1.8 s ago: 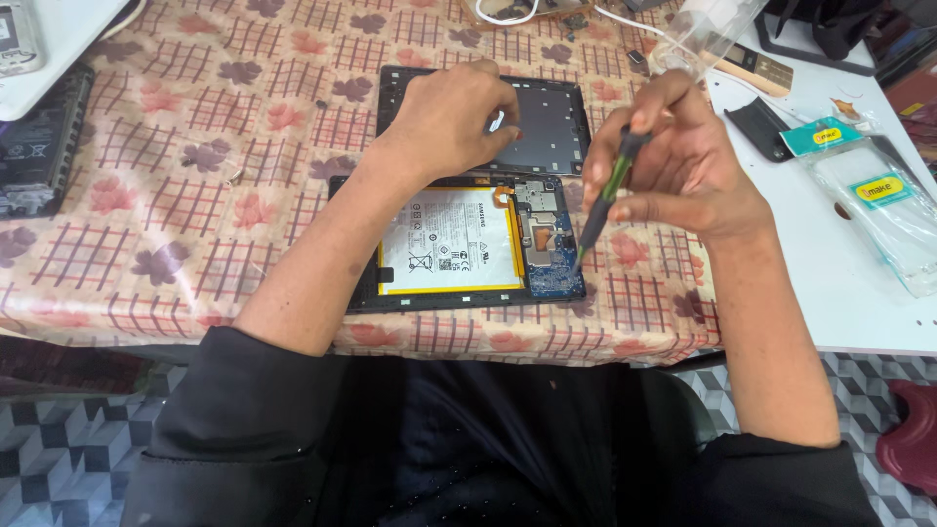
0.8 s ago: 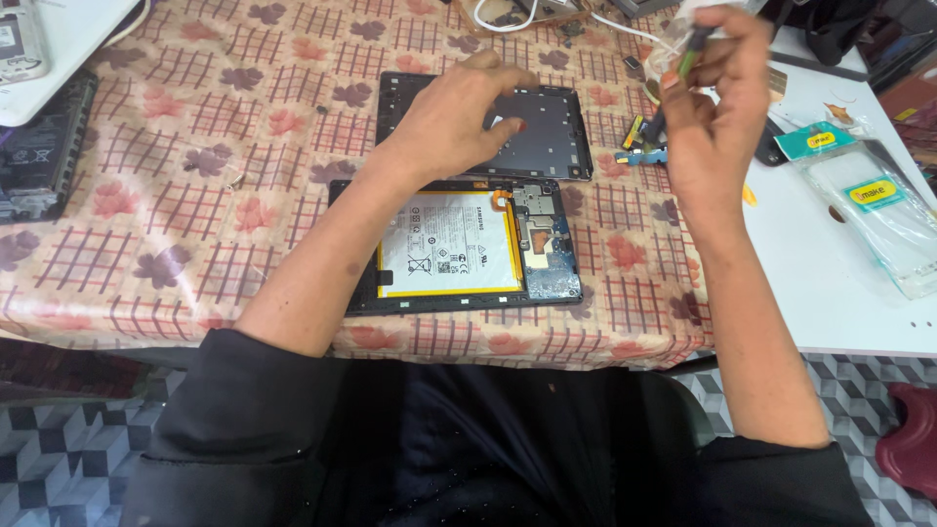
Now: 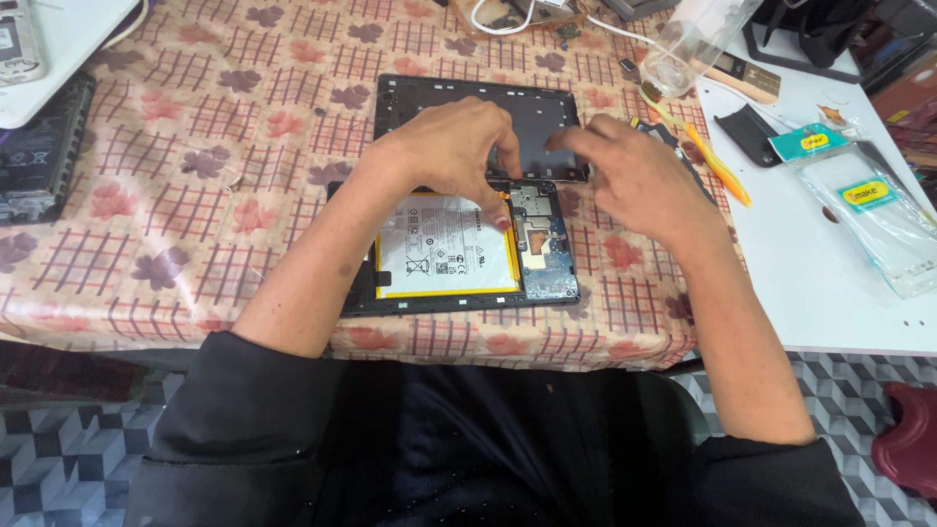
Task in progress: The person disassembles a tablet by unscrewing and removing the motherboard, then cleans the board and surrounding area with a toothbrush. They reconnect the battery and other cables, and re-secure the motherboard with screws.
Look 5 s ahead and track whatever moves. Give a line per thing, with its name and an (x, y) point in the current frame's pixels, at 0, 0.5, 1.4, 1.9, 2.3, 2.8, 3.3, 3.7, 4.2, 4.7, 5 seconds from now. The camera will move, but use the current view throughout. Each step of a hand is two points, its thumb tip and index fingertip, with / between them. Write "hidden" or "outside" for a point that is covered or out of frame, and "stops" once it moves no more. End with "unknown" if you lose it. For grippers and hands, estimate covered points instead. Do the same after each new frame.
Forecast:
green and black screwdriver: (600, 135) (562, 147) (559, 145) hidden hidden hidden (571, 186) (565, 182) (560, 177) (560, 171) (580, 164)
small metal shield plate: (533, 201) (534, 198) (580, 182) (630, 154) (616, 158) (616, 158) (616, 158) (616, 158) (616, 158) (616, 158) hidden
left hand: (493, 228)/(505, 175) (496, 225)/(504, 181) (532, 176)/(521, 164) (513, 198)/(517, 185) (505, 249)/(536, 181) (508, 255)/(530, 185) (505, 254)/(529, 185) (506, 254)/(528, 181) (504, 249)/(522, 182) (510, 246)/(529, 171) (514, 225)/(525, 165)
right hand: (603, 177)/(557, 145) (570, 202)/(549, 174) (561, 207)/(555, 177) (633, 180)/(623, 125) (640, 161)/(611, 104) (574, 258)/(556, 218) (562, 200)/(557, 216) (568, 202)/(560, 211) (554, 197)/(558, 205) (559, 187)/(558, 200) (551, 169)/(550, 192)

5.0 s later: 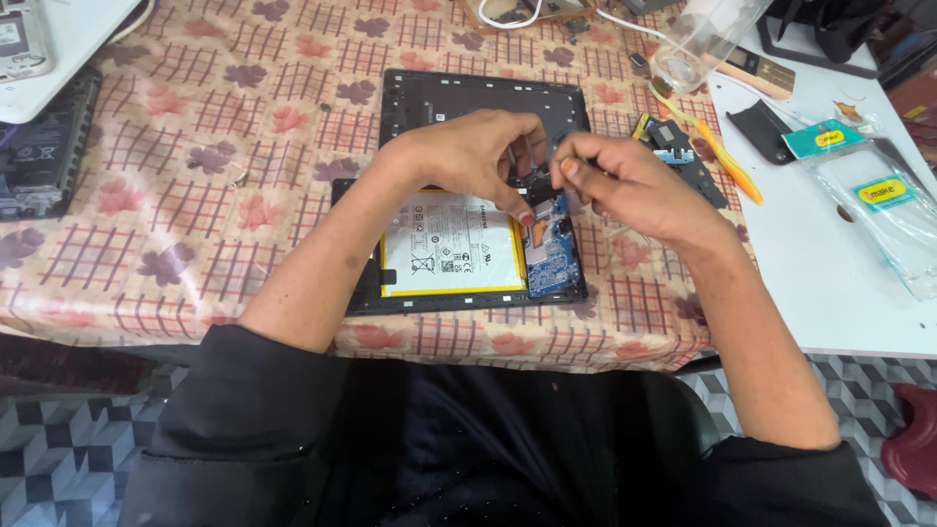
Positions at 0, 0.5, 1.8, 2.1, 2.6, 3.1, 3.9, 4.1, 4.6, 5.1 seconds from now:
green and black screwdriver: (589, 162) (592, 179) (595, 190) stops
left hand: (521, 224)/(533, 163) (520, 209)/(524, 161) (515, 234)/(529, 223) (521, 237)/(527, 221) (527, 248)/(514, 224) (533, 236)/(510, 211) (531, 243)/(502, 215) (537, 242)/(507, 220) (538, 242)/(500, 218) (525, 234)/(530, 223)
right hand: (559, 167)/(558, 191) (547, 197)/(562, 205) (553, 203)/(572, 220) (553, 203)/(569, 214) (567, 203)/(571, 207) (560, 202)/(577, 213) (561, 202)/(575, 212) (559, 201)/(574, 210) (569, 201)/(570, 205) (568, 204)/(567, 201)

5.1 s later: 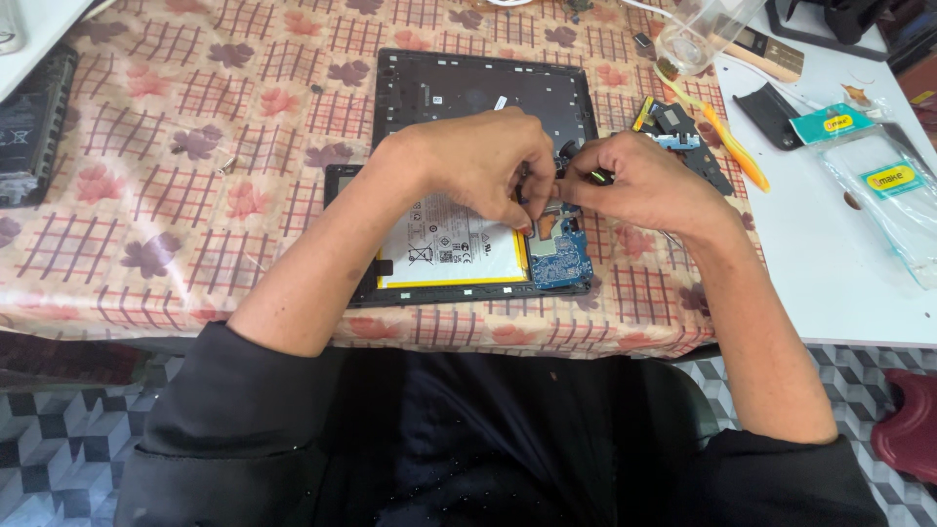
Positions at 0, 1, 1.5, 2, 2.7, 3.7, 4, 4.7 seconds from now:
green and black screwdriver: (597, 176) (600, 176) (672, 143) (697, 143) (645, 102) (614, 114) stops
blue motherboard: (556, 233) (558, 233) (616, 192) (617, 197) (617, 197) (615, 239) (615, 246) (615, 249)
opened tablet body with battery: (452, 233) (452, 233) (452, 233) (449, 232) (442, 225) (435, 238) (432, 239) (427, 238)
left hand: (522, 226)/(527, 214) (517, 213)/(524, 208) (553, 220)/(549, 190) (567, 227)/(568, 204) (556, 186)/(548, 175) (552, 278)/(546, 184) (532, 315)/(550, 204) (597, 309)/(615, 159)
right hand: (565, 195)/(565, 192) (565, 195)/(566, 192) (630, 160)/(635, 160) (707, 96)/(668, 70) (655, 107)/(633, 78) (610, 297)/(574, 235) (607, 306)/(584, 230) (740, 185)/(740, 139)

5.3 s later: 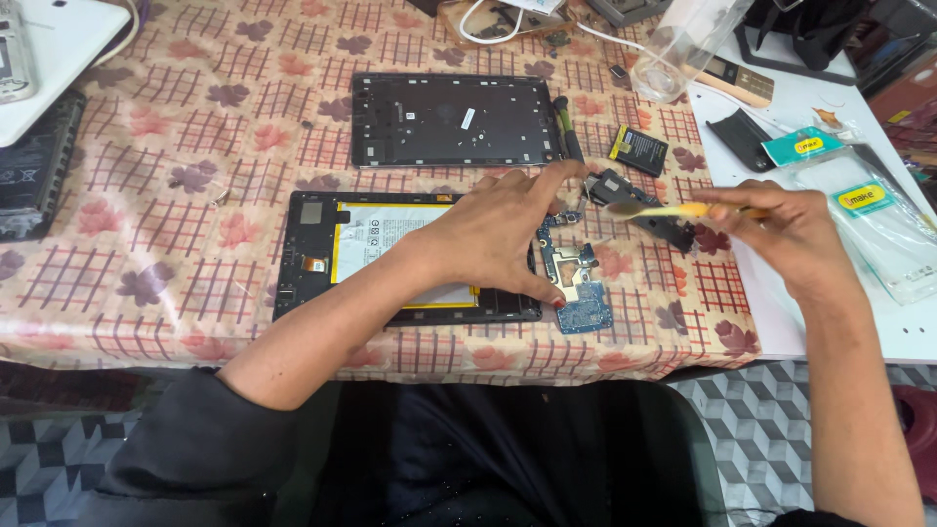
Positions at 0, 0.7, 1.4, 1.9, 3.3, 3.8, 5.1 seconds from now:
yellow-orange toothbrush: (691, 211) (679, 208) (622, 172) (665, 232) (628, 239) (627, 233) (630, 246)
left hand: (553, 308)/(583, 167) (548, 304)/(561, 213) (557, 298)/(570, 217) (551, 293)/(552, 221) (564, 308)/(549, 221) (566, 304)/(548, 214) (569, 301)/(562, 211)
right hand: (720, 218)/(710, 197) (691, 229)/(691, 201) (639, 204)/(631, 178) (694, 252)/(682, 223) (661, 258)/(644, 229) (662, 253)/(649, 225) (664, 265)/(645, 232)

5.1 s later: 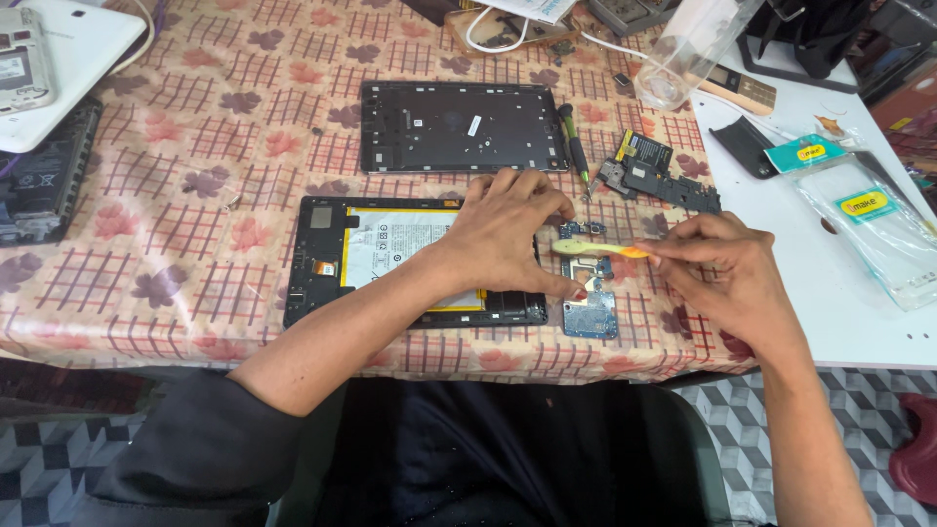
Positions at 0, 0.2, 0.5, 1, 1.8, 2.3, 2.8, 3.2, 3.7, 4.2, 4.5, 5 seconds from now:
blue motherboard: (587, 284) (587, 282) (587, 284) (587, 284) (587, 283) (587, 285) (586, 285) (588, 284) (586, 283) (586, 283) (584, 279) (578, 262)
yellow-orange toothbrush: (630, 250) (621, 249) (628, 248) (627, 231) (655, 229) (629, 234) (662, 234) (669, 236) (666, 239) (670, 238) (633, 224) (612, 219)
left hand: (572, 306)/(564, 218) (569, 307)/(564, 220) (570, 309)/(562, 221) (571, 308)/(555, 213) (570, 306)/(553, 221) (574, 308)/(550, 206) (571, 306)/(552, 218) (570, 305)/(550, 217) (571, 307)/(550, 220) (570, 302)/(552, 220) (571, 300)/(543, 218) (564, 285)/(547, 206)
right hand: (665, 271)/(646, 238) (660, 269)/(642, 238) (662, 266)/(642, 235) (661, 254)/(651, 231) (683, 250)/(675, 227) (662, 256)/(649, 230) (692, 254)/(682, 226) (697, 258)/(689, 227) (694, 264)/(686, 233) (699, 261)/(691, 230) (663, 247)/(653, 221) (642, 224)/(625, 204)

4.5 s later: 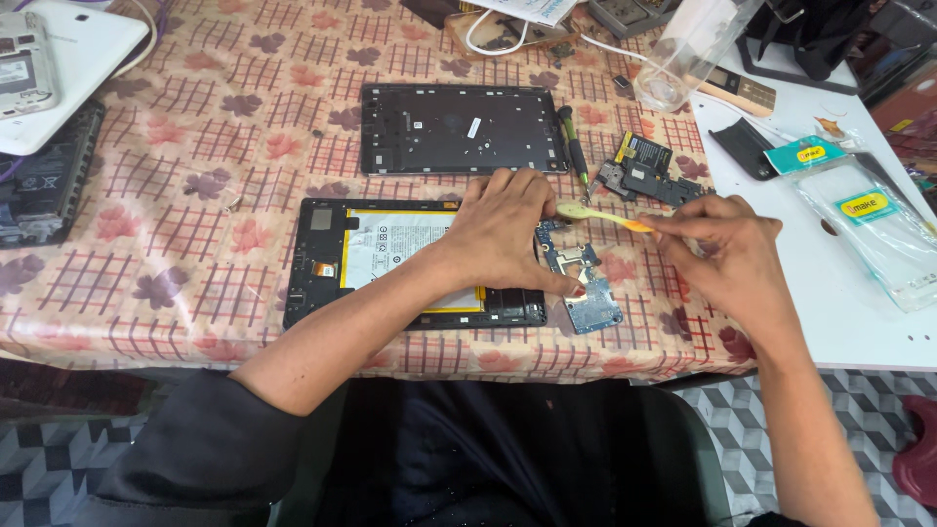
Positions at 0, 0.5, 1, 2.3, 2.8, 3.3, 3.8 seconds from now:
blue motherboard: (583, 278) (576, 261) (574, 260) stops
yellow-orange toothbrush: (631, 224) (610, 219) (610, 194) (625, 223) (621, 233) (632, 276) (611, 240)
left hand: (569, 300)/(541, 218) (563, 284)/(546, 206) (565, 284)/(541, 198) (556, 267)/(557, 208) (548, 240)/(554, 213) (545, 228)/(554, 213) (555, 238)/(554, 209)
right hand: (662, 247)/(651, 220) (641, 224)/(624, 204) (640, 207)/(621, 189) (655, 233)/(632, 211) (657, 251)/(636, 231) (669, 275)/(648, 259) (644, 239)/(626, 222)

